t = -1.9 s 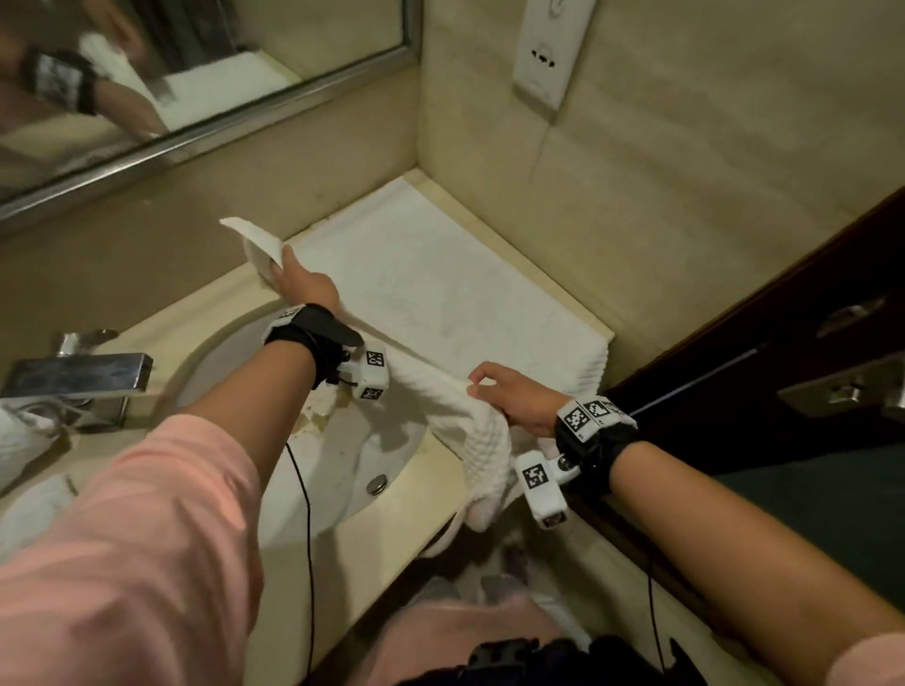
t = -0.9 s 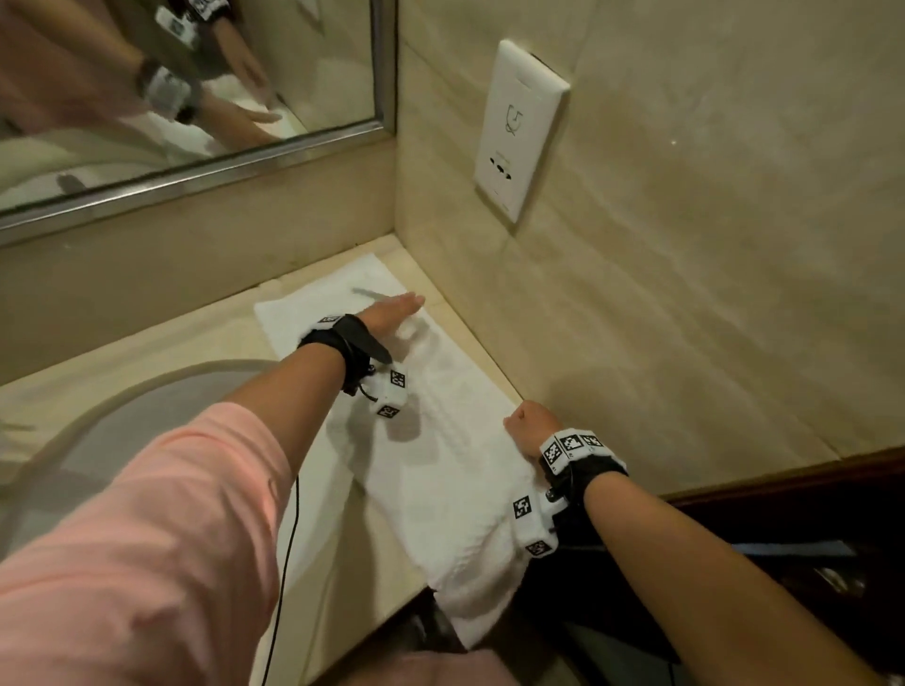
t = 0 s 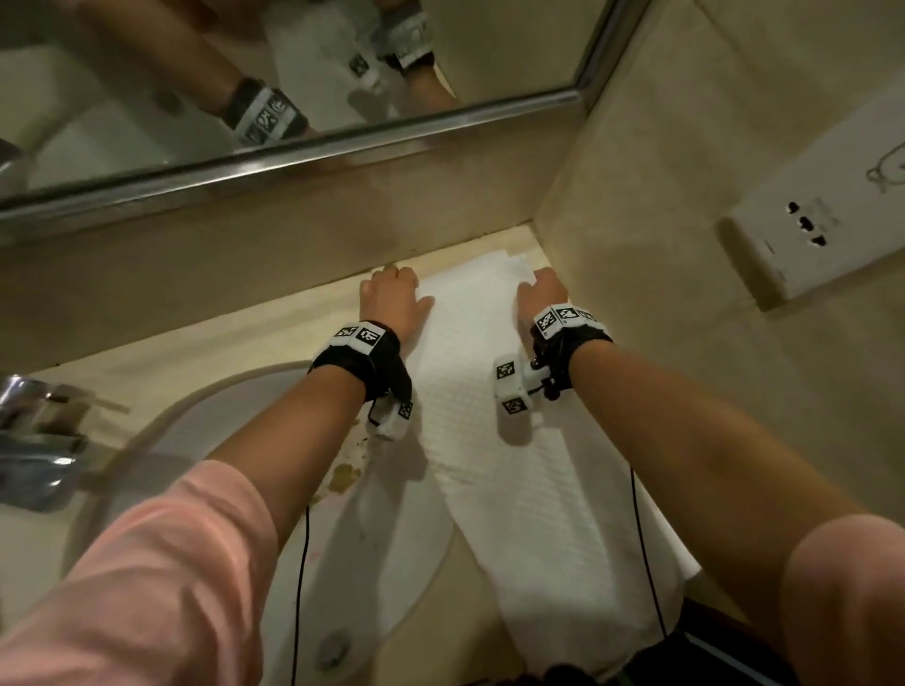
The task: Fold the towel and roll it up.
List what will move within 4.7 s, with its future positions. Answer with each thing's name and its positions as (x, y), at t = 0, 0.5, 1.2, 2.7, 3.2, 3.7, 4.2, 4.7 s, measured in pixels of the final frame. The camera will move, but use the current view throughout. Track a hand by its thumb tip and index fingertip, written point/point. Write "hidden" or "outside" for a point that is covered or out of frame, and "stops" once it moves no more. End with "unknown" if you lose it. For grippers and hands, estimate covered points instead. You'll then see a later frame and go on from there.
white textured towel: (502, 460) (501, 441) (501, 441) (495, 437) (514, 451) (511, 471) (506, 458) (510, 457)
left hand: (429, 293)/(413, 281) (403, 279)/(392, 285) (392, 292)/(384, 279) (379, 298)/(382, 285) (482, 345)/(478, 293) (500, 344)/(476, 297) (513, 337)/(516, 291) (517, 339)/(514, 287)
right hand: (531, 283)/(537, 274) (509, 254)/(518, 261) (515, 255)/(510, 273) (506, 263)/(519, 253) (505, 250)/(518, 253) (533, 295)/(539, 289) (568, 382)/(576, 393) (602, 407)/(599, 407)

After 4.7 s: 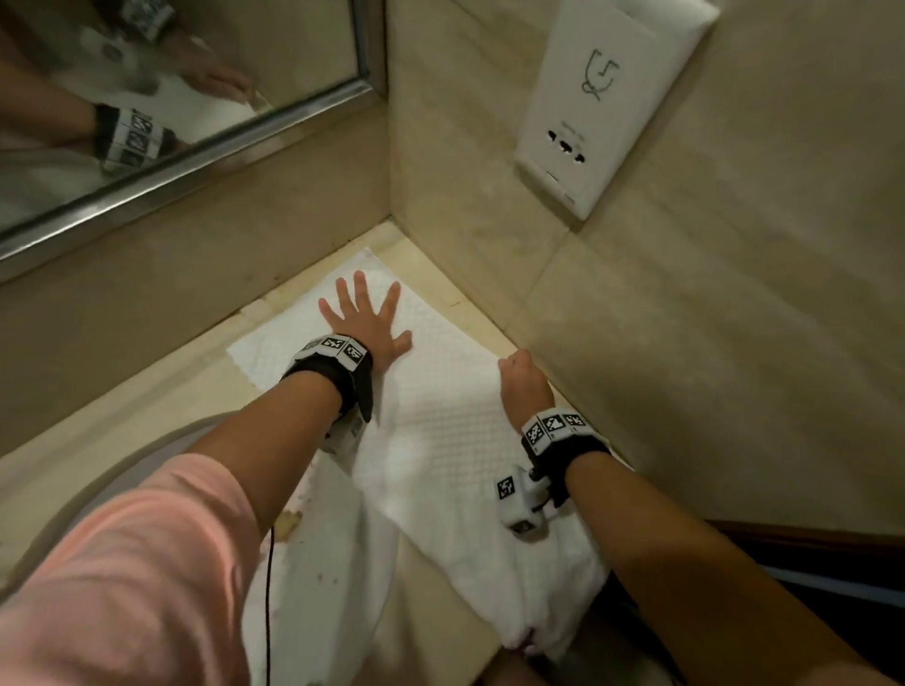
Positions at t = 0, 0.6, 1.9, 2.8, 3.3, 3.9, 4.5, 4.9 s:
white textured towel: (438, 446) (449, 465) (490, 462) (420, 380) (452, 408) (455, 416) (458, 415) (455, 408)
left hand: (410, 331)/(392, 282) (429, 332)/(426, 316) (498, 353)/(439, 308) (511, 355)/(519, 337) (587, 453)/(576, 434) (563, 461)/(578, 428) (558, 457)/(600, 464) (555, 460)/(605, 462)
right hand: (507, 368)/(507, 369) (498, 360)/(520, 357) (573, 432)/(590, 451) (578, 426)/(585, 427) (585, 443)/(597, 451) (644, 513)/(636, 508) (644, 490)/(623, 504) (630, 473)/(600, 484)

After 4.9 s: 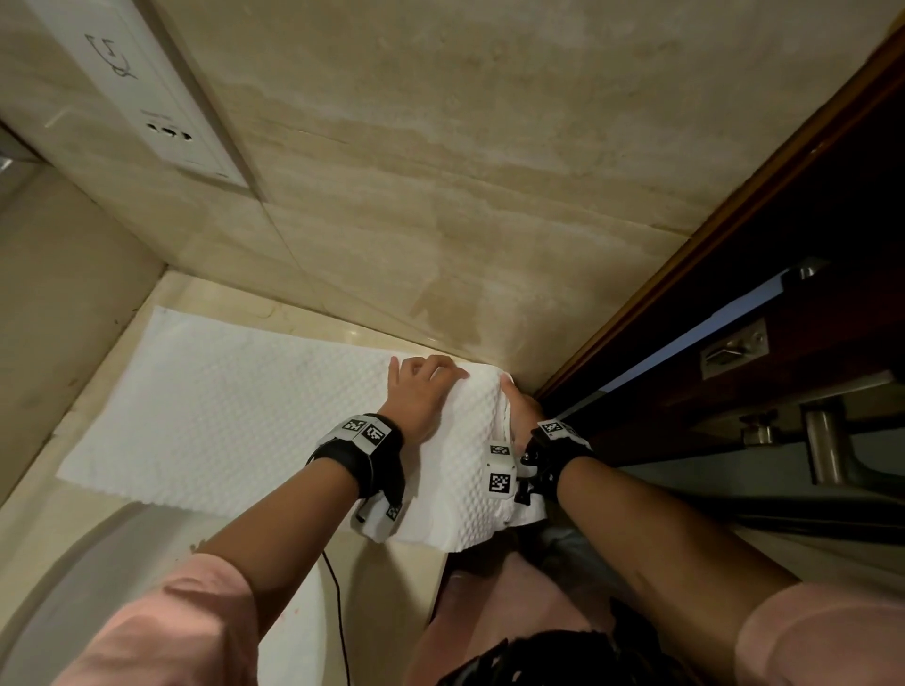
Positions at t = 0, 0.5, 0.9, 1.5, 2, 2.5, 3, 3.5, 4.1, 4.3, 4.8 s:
white textured towel: (318, 403) (320, 407) (323, 410) (327, 404) (316, 407) (324, 413) (340, 420) (362, 443) (362, 448) (367, 452) (370, 438)
left hand: (426, 396)/(462, 374) (450, 398)/(462, 380) (456, 422)/(459, 385) (459, 446)/(463, 386) (457, 443)/(462, 388) (457, 444)/(462, 387) (453, 439)/(462, 388) (442, 460)/(438, 405) (440, 458)/(434, 407) (440, 456)/(435, 406) (440, 447)/(435, 402)
right hand: (496, 370)/(492, 391) (486, 377)/(473, 396) (509, 408)/(502, 420) (544, 465)/(554, 456) (515, 474)/(535, 461) (495, 424)/(491, 401) (487, 431)/(481, 418) (519, 456)/(515, 433) (560, 502)/(548, 479) (569, 516)/(557, 488) (573, 509)/(574, 466)

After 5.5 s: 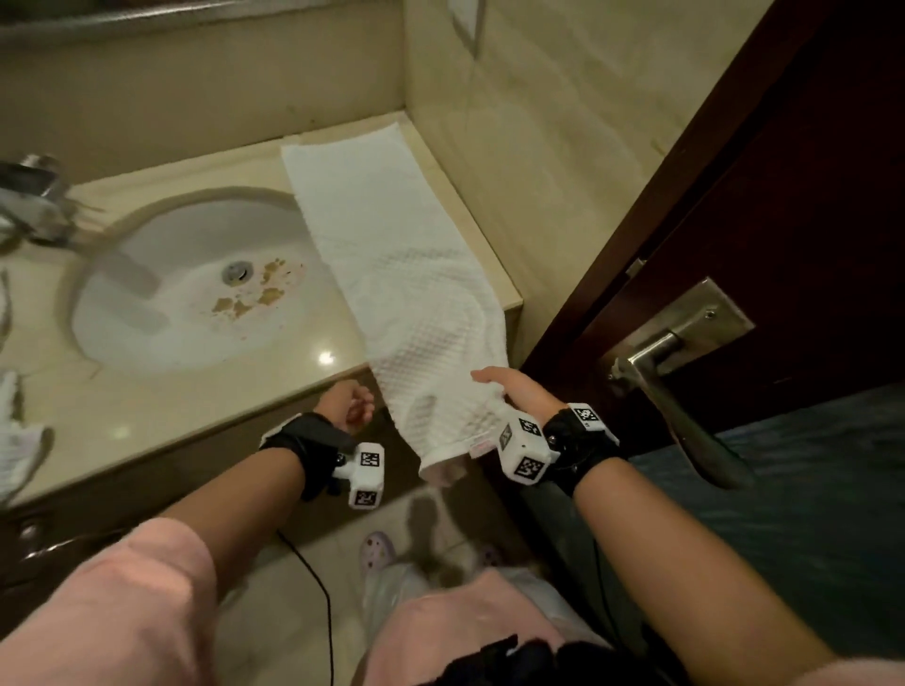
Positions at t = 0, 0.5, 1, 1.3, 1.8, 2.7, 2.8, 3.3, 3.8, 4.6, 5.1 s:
white textured towel: (403, 276) (416, 292) (405, 315) (405, 314) (410, 307) (416, 312) (416, 312) (411, 316) stops
left hand: (362, 394)/(364, 396) (426, 413)/(446, 415) (403, 438)/(400, 439) (390, 476)/(396, 449) (406, 442)/(414, 420) (376, 463)/(395, 447) (372, 471)/(394, 451) (376, 490)/(392, 468) (376, 484)/(389, 468) (385, 482)/(389, 473) (344, 488)/(353, 470)
right hand: (471, 378)/(461, 388) (490, 376)/(468, 390) (493, 425)/(486, 434) (491, 436)/(494, 443) (511, 446)/(526, 432) (516, 451)/(517, 462) (516, 451)/(516, 464) (516, 452)/(507, 471) (514, 453)/(513, 473) (517, 453)/(524, 461) (508, 470)/(511, 474)

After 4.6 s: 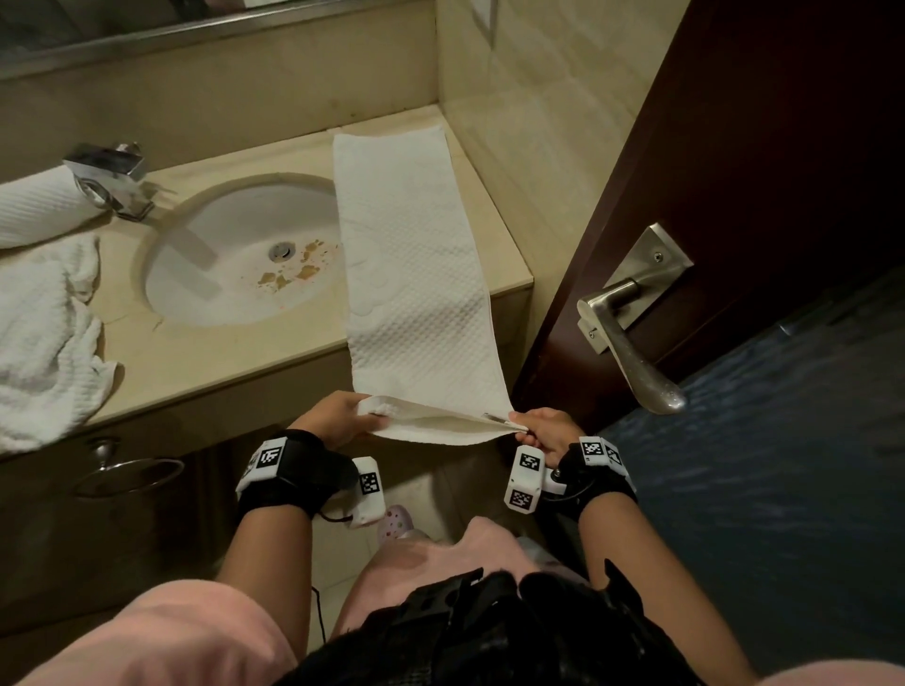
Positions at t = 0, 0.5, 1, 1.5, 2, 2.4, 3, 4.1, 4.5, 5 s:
white textured towel: (414, 280) (413, 281) (415, 289) (415, 289) (417, 277) (420, 278) (406, 259) stops
left hand: (385, 426)/(390, 419) (351, 431)/(360, 416) (386, 466)/(385, 447) (384, 455)/(382, 459) (369, 422)/(376, 424) (373, 305)/(383, 309) (355, 294)/(362, 290) (352, 302)/(359, 298) (348, 302)/(358, 297) (359, 333)/(357, 350)
right hand: (512, 415)/(518, 422) (502, 431)/(506, 434) (512, 440)/(512, 448) (498, 445)/(498, 445) (488, 444)/(496, 444) (490, 428)/(495, 429) (483, 295)/(494, 297) (491, 297)/(487, 309) (493, 316)/(495, 319) (479, 353)/(485, 352)

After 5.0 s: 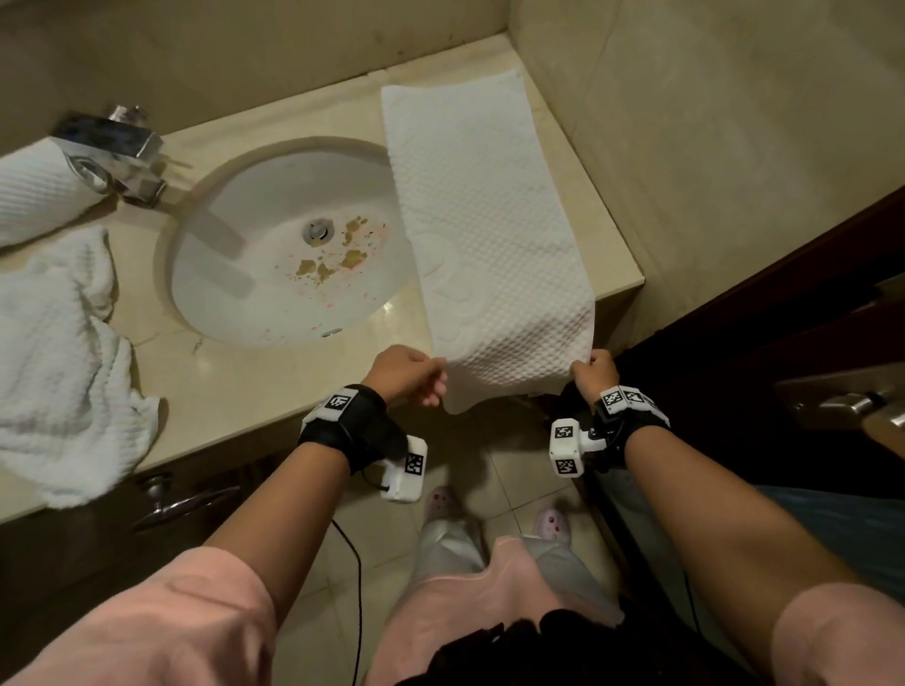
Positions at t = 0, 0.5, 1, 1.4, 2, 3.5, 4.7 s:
white textured towel: (492, 262) (492, 270) (506, 281) (506, 299) (520, 311) (517, 356) (531, 386)
left hand: (445, 360)/(444, 381) (447, 411)/(436, 383) (510, 404)/(518, 400) (510, 429)/(497, 400) (471, 404)/(467, 409) (446, 498)/(430, 489) (442, 523)/(436, 503)
right hand: (570, 366)/(574, 363) (586, 367)/(581, 381) (607, 355)/(597, 367) (591, 393)/(581, 395) (594, 435)/(570, 431) (623, 495)/(629, 456) (661, 534)/(649, 480)

